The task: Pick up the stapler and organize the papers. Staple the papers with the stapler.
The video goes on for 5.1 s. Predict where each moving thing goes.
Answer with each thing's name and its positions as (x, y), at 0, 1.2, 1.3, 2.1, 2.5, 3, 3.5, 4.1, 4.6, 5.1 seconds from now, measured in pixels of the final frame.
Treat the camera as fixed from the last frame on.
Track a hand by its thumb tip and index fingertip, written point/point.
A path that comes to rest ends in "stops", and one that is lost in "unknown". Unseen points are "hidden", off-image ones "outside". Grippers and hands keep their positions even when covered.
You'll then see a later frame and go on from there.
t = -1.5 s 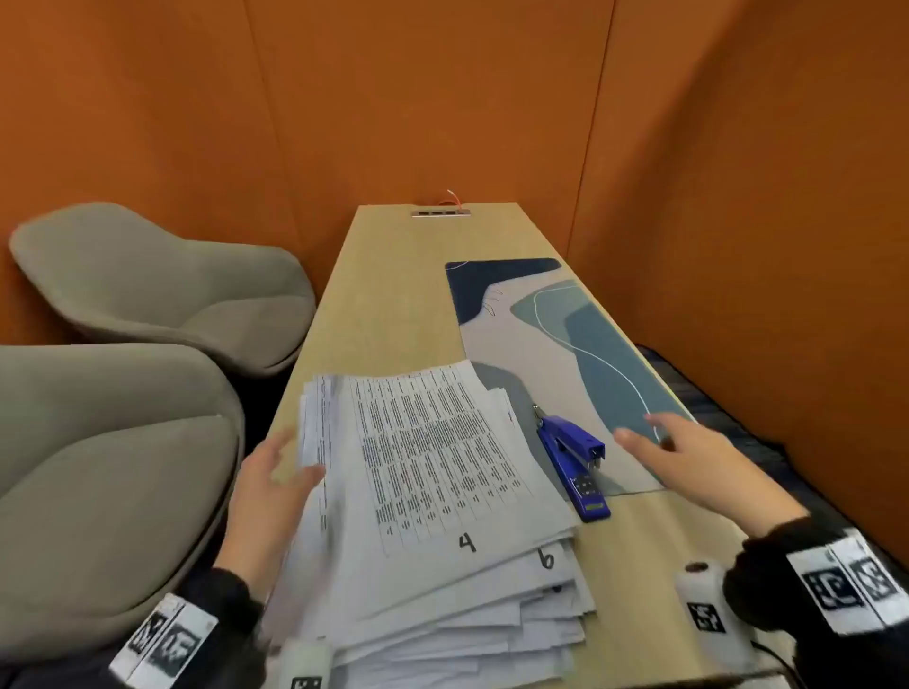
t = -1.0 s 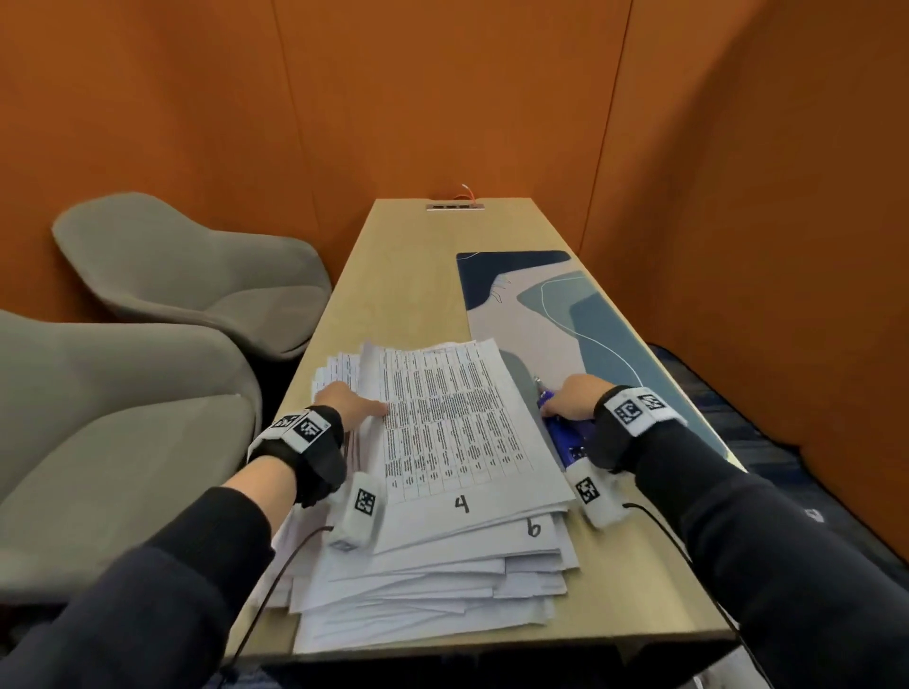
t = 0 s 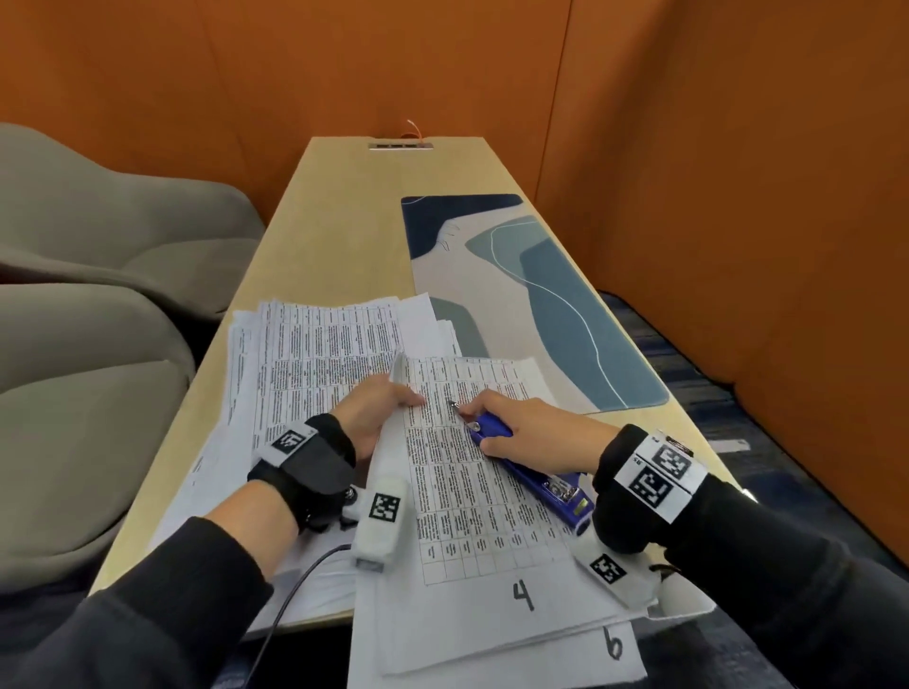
blue stapler: (525, 466) (608, 371) (689, 369) (737, 315) (664, 258) (638, 303) (647, 318) (654, 309) outside (580, 35)
printed paper set marked 4: (483, 504) (533, 444) (536, 395) (590, 277) (567, 234) (569, 247) (586, 256) (586, 258) (597, 273) (568, 297)
left hand: (418, 405)/(430, 397) (482, 344)/(483, 342) (481, 317)/(483, 311) (510, 218)/(518, 198) (461, 183)/(476, 158) (478, 223)/(491, 249) (487, 199)/(496, 192) (485, 183)/(493, 209) (541, 170)/(513, 117) (539, 191)/(502, 132)
right hand: (475, 440)/(461, 412) (573, 321)/(561, 270) (667, 311)/(653, 299) (716, 286)/(704, 304) (641, 228)/(624, 237) (624, 266)/(616, 268) (633, 286)/(626, 279) (638, 277)/(628, 282) outside/(608, 7) outside/(553, 60)

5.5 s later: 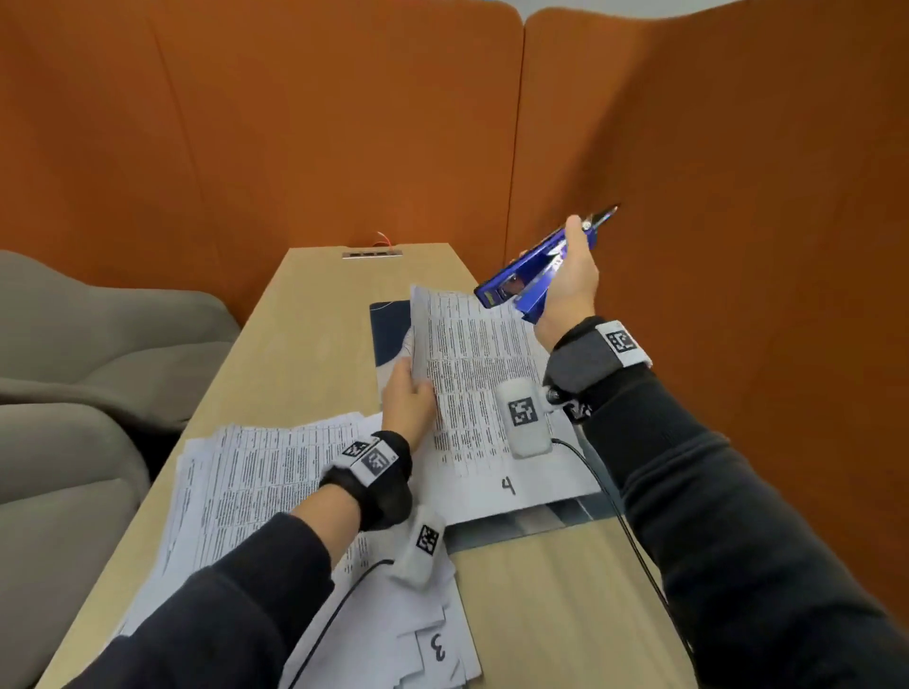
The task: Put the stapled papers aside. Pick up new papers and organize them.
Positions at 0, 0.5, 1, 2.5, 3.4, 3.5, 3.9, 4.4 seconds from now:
blue stapler: (543, 270) (480, 399) (364, 494) (408, 545) (410, 577) (425, 575) (423, 573) (471, 576)
printed paper set marked 4: (490, 398) (440, 413) stops
set of printed sheets: hidden (337, 522) (299, 524) (406, 656) (407, 657) (403, 638) (401, 616) (431, 611)
set of printed sheets: hidden hidden hidden outside outside (408, 679) stops
left hand: (423, 379)/(426, 362) (333, 395)/(318, 387) (255, 473)/(229, 450) (287, 553)/(305, 534) (297, 521)/(308, 514) (285, 475)/(288, 469) (336, 515)/(357, 497) (362, 513)/(372, 503)
right hand: (562, 218)/(542, 236) (473, 391)/(461, 386) (332, 500)/(350, 495) (376, 544)/(346, 488) (371, 573)/(335, 524) (376, 562)/(344, 506) (380, 559)/(355, 488) (427, 555)/(397, 491)

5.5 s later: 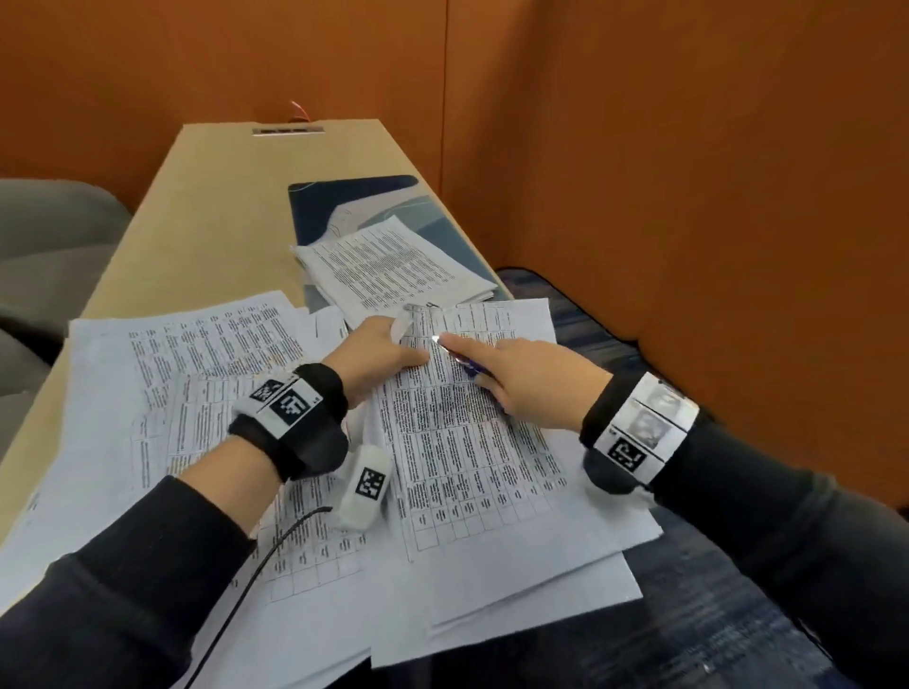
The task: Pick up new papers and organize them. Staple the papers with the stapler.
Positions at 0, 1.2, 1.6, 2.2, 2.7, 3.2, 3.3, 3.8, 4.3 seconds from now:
blue stapler: (476, 369) (659, 384) (600, 258) (556, 251) (552, 266) (628, 116) (620, 106) (552, 144) (540, 151)
set of printed sheets: (483, 448) (458, 365) (492, 234) (473, 234) (477, 238) (500, 321) (510, 333) (510, 359) (507, 359)
left hand: (426, 354)/(434, 339) (394, 311)/(395, 290) (414, 171)/(413, 177) (363, 160)/(362, 85) (369, 168)/(385, 190) (476, 226)/(476, 262) (486, 231)/(484, 266) (507, 251)/(494, 288) (520, 260)/(501, 267)
right hand: (474, 370)/(443, 326) (657, 408)/(671, 405) (571, 233)/(560, 252) (526, 229)/(524, 211) (523, 242)/(526, 229) (601, 80)/(606, 103) (591, 69)/(589, 101) (528, 107)/(536, 156) (515, 125)/(524, 168)

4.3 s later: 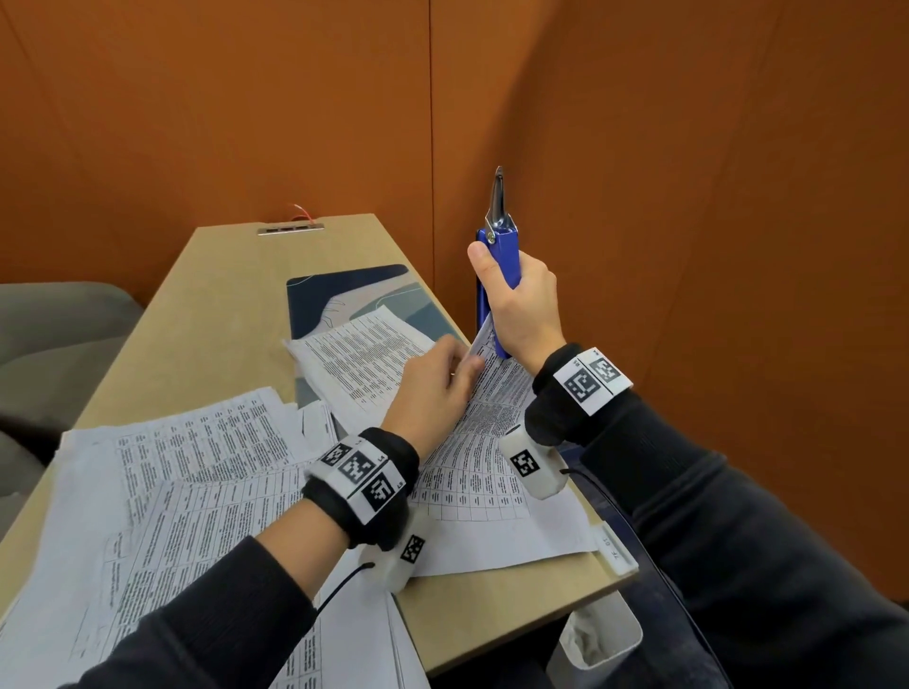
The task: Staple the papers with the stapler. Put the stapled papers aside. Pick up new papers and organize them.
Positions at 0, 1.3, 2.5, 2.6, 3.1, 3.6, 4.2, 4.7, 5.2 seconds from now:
blue stapler: (497, 266) (532, 290) (520, 351) (518, 371) (507, 361) (478, 357) (422, 445) (501, 422) (486, 425)
set of printed sheets: (483, 455) (422, 369) (441, 368) (434, 390) (422, 377) (404, 379) stops
set of printed sheets: (227, 547) (227, 547) (227, 547) (227, 547) (227, 547) (227, 547) (222, 628) (233, 650) (305, 609)
left hand: (489, 358)/(472, 365) (363, 321)/(367, 318) (361, 375)/(369, 378) (364, 369)/(372, 372) (370, 347)/(370, 368) (357, 323)/(346, 355) (168, 512)/(140, 475) (205, 500)/(208, 492) (265, 456)/(272, 450)
right hand: (473, 245)/(483, 281) (523, 269)/(517, 283) (501, 335)/(502, 344) (498, 354)/(502, 364) (486, 343)/(490, 358) (461, 341)/(459, 349) (402, 420)/(410, 431) (488, 398)/(488, 398) (473, 405)/(480, 404)

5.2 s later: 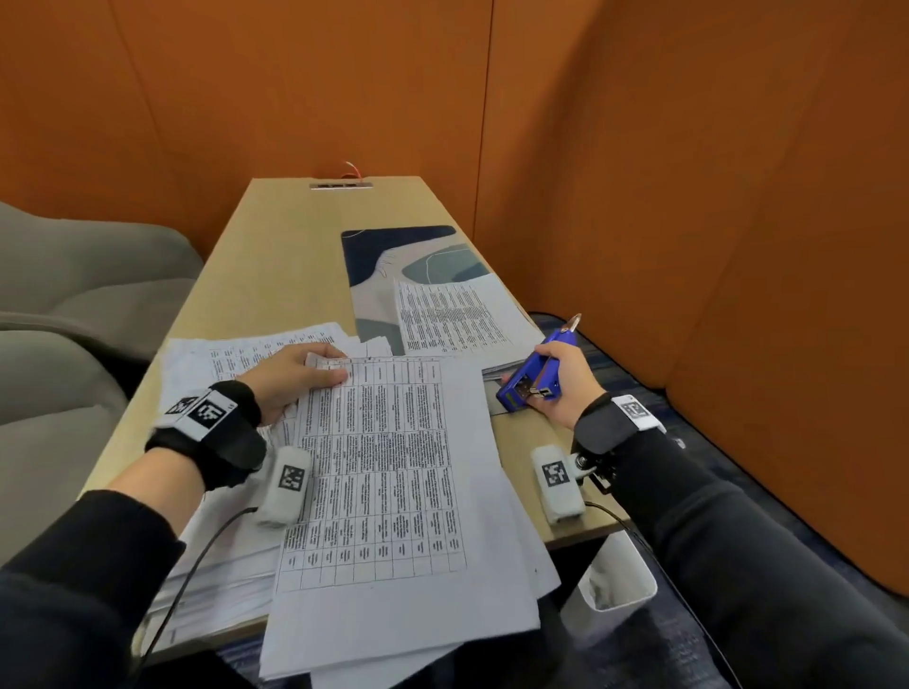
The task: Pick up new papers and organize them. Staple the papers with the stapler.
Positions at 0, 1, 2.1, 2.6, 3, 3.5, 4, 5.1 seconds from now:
blue stapler: (538, 369) (537, 432) (550, 377) (714, 477) (705, 529) (648, 384) (631, 304) (624, 331)
set of printed sheets: (391, 490) (506, 491) (513, 497) (498, 460) (498, 452) (513, 404) (522, 295) (545, 305)
left hand: (343, 374)/(349, 369) (456, 394)/(458, 383) (484, 366)/(471, 368) (437, 381)/(421, 362) (459, 386)/(436, 396) (468, 352)/(465, 338) (474, 224)/(473, 251) (463, 212)/(471, 176)
right hand: (528, 350)/(533, 350) (502, 418)/(483, 388) (526, 389)/(476, 361) (682, 467)/(655, 447) (709, 544)/(715, 541) (624, 357)/(624, 368) (610, 275)/(596, 275) (609, 291)/(611, 309)

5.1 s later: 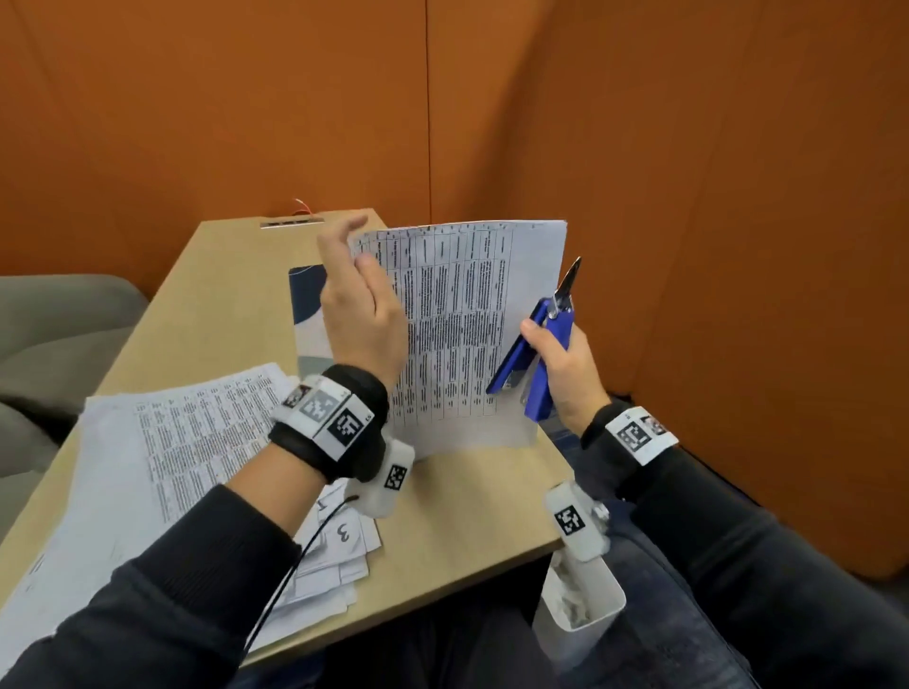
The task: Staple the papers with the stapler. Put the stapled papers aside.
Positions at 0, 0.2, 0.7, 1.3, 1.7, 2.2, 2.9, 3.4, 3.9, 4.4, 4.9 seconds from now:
blue stapler: (537, 352) (544, 334) (573, 267) (492, 275) (485, 280) (476, 277) (538, 288) (480, 350) (439, 373) (443, 374) (446, 374)
set of printed sheets: (454, 334) (454, 312) (450, 390) (478, 491) (475, 495) (479, 493) (406, 322) (399, 354) (389, 356) stops
set of printed sheets: (178, 455) (178, 455) (178, 455) (178, 455) (178, 455) (178, 455) (178, 455) (178, 455) (132, 445) (2, 468) (89, 482)
left hand: (356, 253)/(362, 219) (339, 243)/(357, 232) (384, 286)/(386, 318) (467, 346)/(459, 377) (500, 358)/(479, 345) (488, 347)/(472, 350) (340, 292)/(350, 283) (342, 326)/(336, 329) (148, 429)/(118, 430) (175, 402)/(171, 400) (180, 431)/(158, 415)
right hand: (517, 315)/(525, 332) (529, 305)/(538, 324) (553, 234)/(562, 244) (471, 236)/(484, 276) (464, 241)/(476, 279) (450, 264)/(471, 302) (542, 257)/(536, 286) (469, 319)/(467, 334) (443, 341)/(428, 347) (447, 343)/(433, 349) (452, 345)/(438, 349)

